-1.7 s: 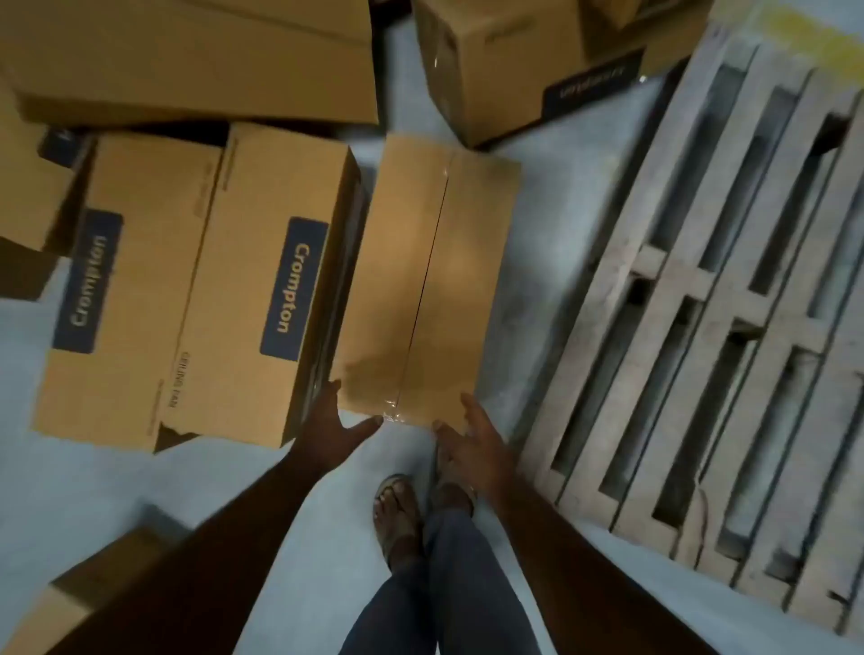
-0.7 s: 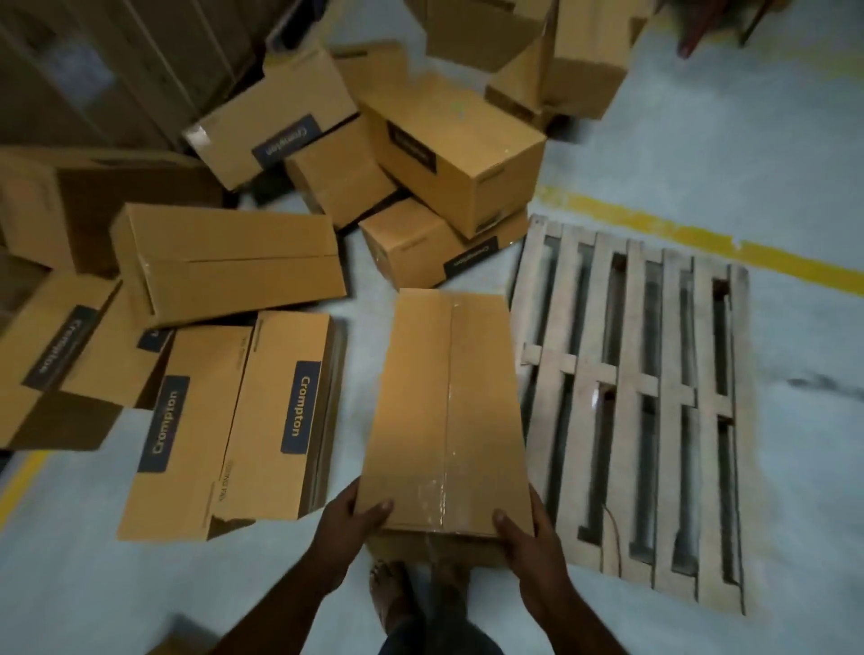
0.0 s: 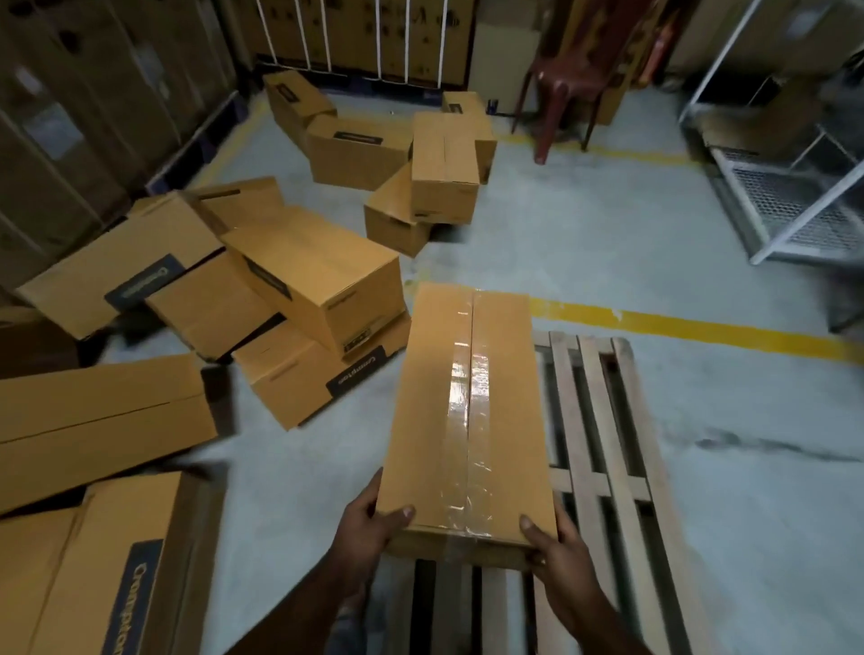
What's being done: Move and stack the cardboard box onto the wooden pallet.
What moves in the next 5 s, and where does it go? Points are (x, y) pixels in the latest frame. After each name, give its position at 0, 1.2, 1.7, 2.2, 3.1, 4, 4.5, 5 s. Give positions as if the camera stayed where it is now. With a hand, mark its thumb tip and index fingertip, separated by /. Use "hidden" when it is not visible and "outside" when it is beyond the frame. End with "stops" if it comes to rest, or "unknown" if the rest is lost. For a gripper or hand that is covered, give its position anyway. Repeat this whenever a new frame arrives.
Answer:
brown taped cardboard box: (470, 419) (463, 362) (467, 366) (465, 367) (452, 368) stops
brown taped cardboard box: (317, 274) (317, 274) (317, 274) (317, 274) (321, 294) (315, 346) (527, 378) (611, 374)
left hand: (413, 511)/(402, 472) (411, 419)/(398, 397) (412, 420)/(400, 399) (412, 427)/(405, 404) (348, 340)/(338, 350) (313, 444)/(295, 431) (499, 553)/(459, 496) (567, 457)/(537, 417)
right hand: (519, 526)/(540, 491) (482, 420)/(491, 401) (488, 425)/(497, 410) (489, 429)/(500, 414) (390, 303)/(413, 296) (387, 393)/(419, 360) (633, 573)/(678, 516) (657, 501)/(692, 480)

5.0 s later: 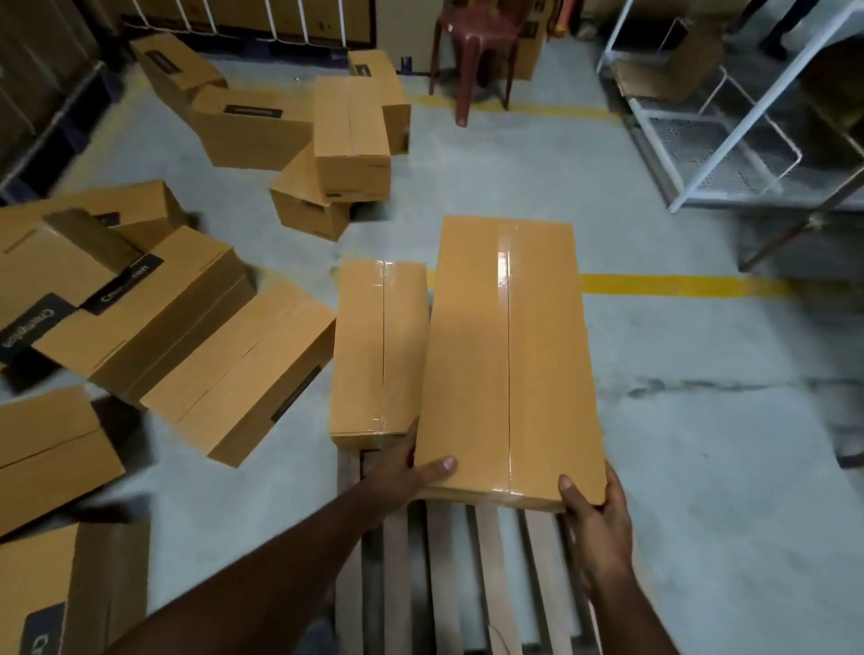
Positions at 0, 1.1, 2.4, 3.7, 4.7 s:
brown taped cardboard box: (510, 358) (483, 356) stops
left hand: (459, 461)/(437, 416) (451, 431)/(431, 391) (424, 588)/(412, 551) unknown
right hand: (559, 484)/(592, 456) (517, 420)/(530, 403) (505, 563)/(496, 534) unknown

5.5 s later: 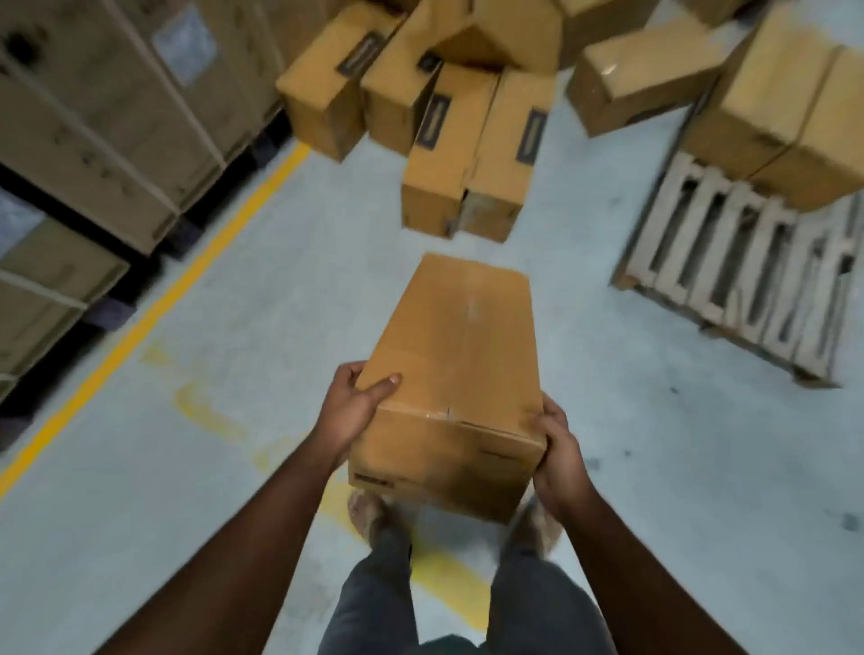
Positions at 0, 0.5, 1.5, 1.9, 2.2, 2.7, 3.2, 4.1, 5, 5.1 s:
brown taped cardboard box: (456, 378) outside outside outside outside outside outside outside outside outside
left hand: (399, 378)/(376, 369) outside/(841, 384) outside outside outside outside outside outside/(863, 165) outside outside
right hand: (528, 422)/(529, 399) outside outside outside outside outside outside outside outside outside

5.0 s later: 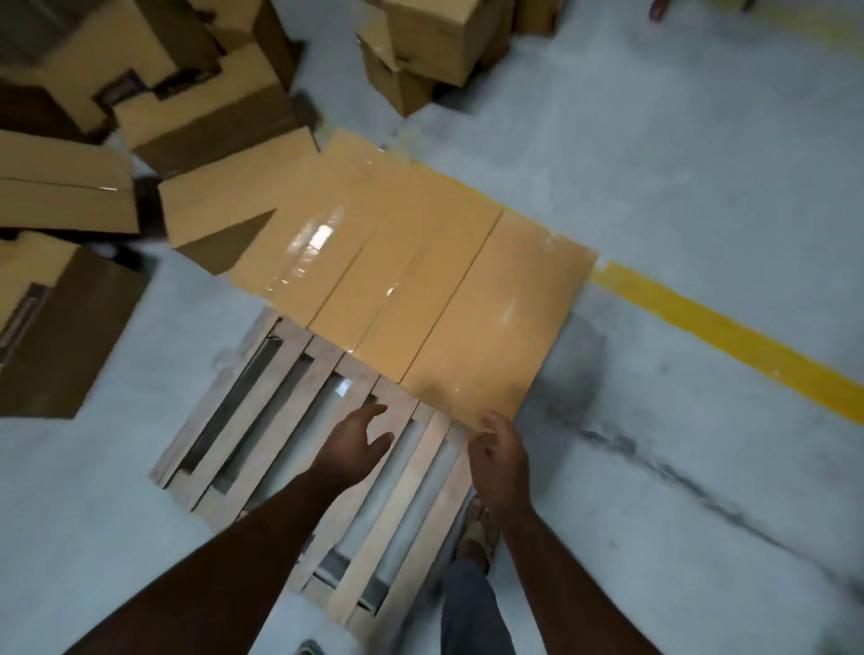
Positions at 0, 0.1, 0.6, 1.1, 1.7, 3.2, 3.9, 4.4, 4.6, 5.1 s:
brown Crompton cardboard box: (57, 324) (57, 324) (57, 324) (57, 324) (57, 324) (118, 350) (53, 370) (131, 417) (189, 417) (235, 397)
left hand: (389, 437)/(381, 409) (348, 464)/(342, 433) outside outside outside outside outside outside (38, 471)/(66, 441) (108, 466)/(118, 439)
right hand: (475, 441)/(480, 419) (429, 464)/(430, 440) outside outside outside (20, 406)/(50, 404) outside outside/(26, 513) (86, 531)/(124, 514) (150, 512)/(193, 496)

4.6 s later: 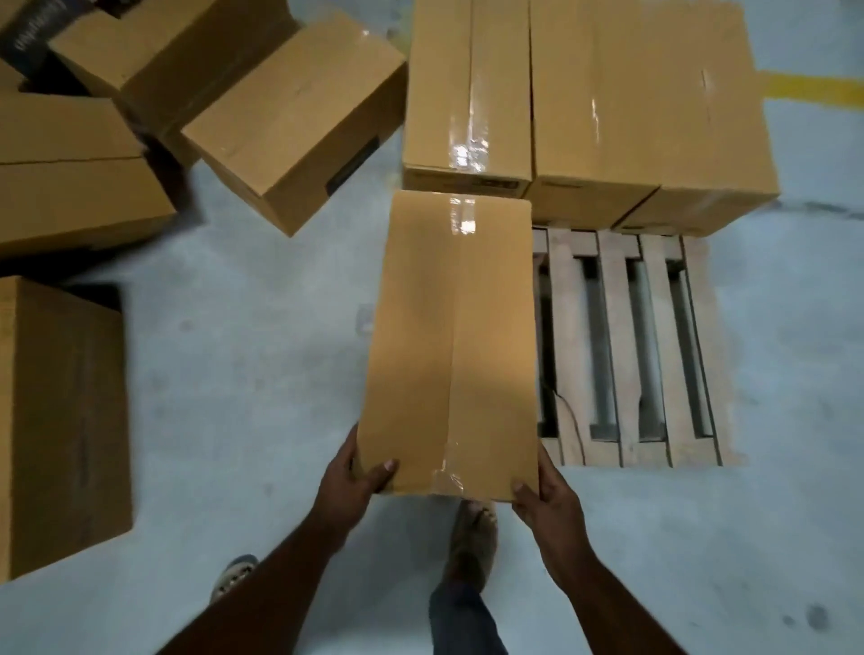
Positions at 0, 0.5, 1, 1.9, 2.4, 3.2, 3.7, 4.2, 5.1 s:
brown Crompton cardboard box: (452, 344) (458, 316) (454, 310) (455, 307) (459, 309) (463, 328) stops
brown Crompton cardboard box: (61, 425) (61, 425) (61, 425) (61, 425) (61, 425) (61, 425) (61, 425) (61, 425) (94, 373)
left hand: (397, 460)/(374, 422) (423, 435)/(397, 409) (416, 430)/(391, 401) (398, 439)/(390, 408) (403, 439)/(389, 404) (413, 434)/(377, 415) (37, 595)/(50, 569) outside outside
right hand: (515, 482)/(533, 441) (520, 443)/(539, 407) (518, 438)/(526, 405) (513, 453)/(521, 431) (513, 455)/(519, 433) (516, 446)/(526, 419) (93, 582)/(82, 571) outside outside/(37, 510)

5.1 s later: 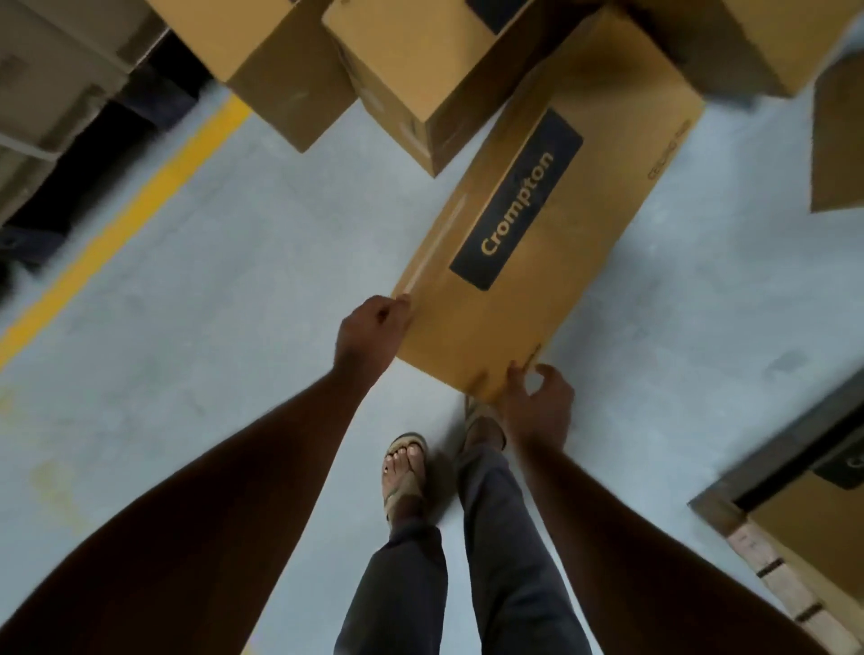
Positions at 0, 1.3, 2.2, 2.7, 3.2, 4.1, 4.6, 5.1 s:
brown Crompton cardboard box: (547, 209) (565, 364) outside outside outside outside outside outside
left hand: (408, 300)/(406, 313) outside/(313, 566) unknown
right hand: (514, 364)/(529, 362) outside unknown

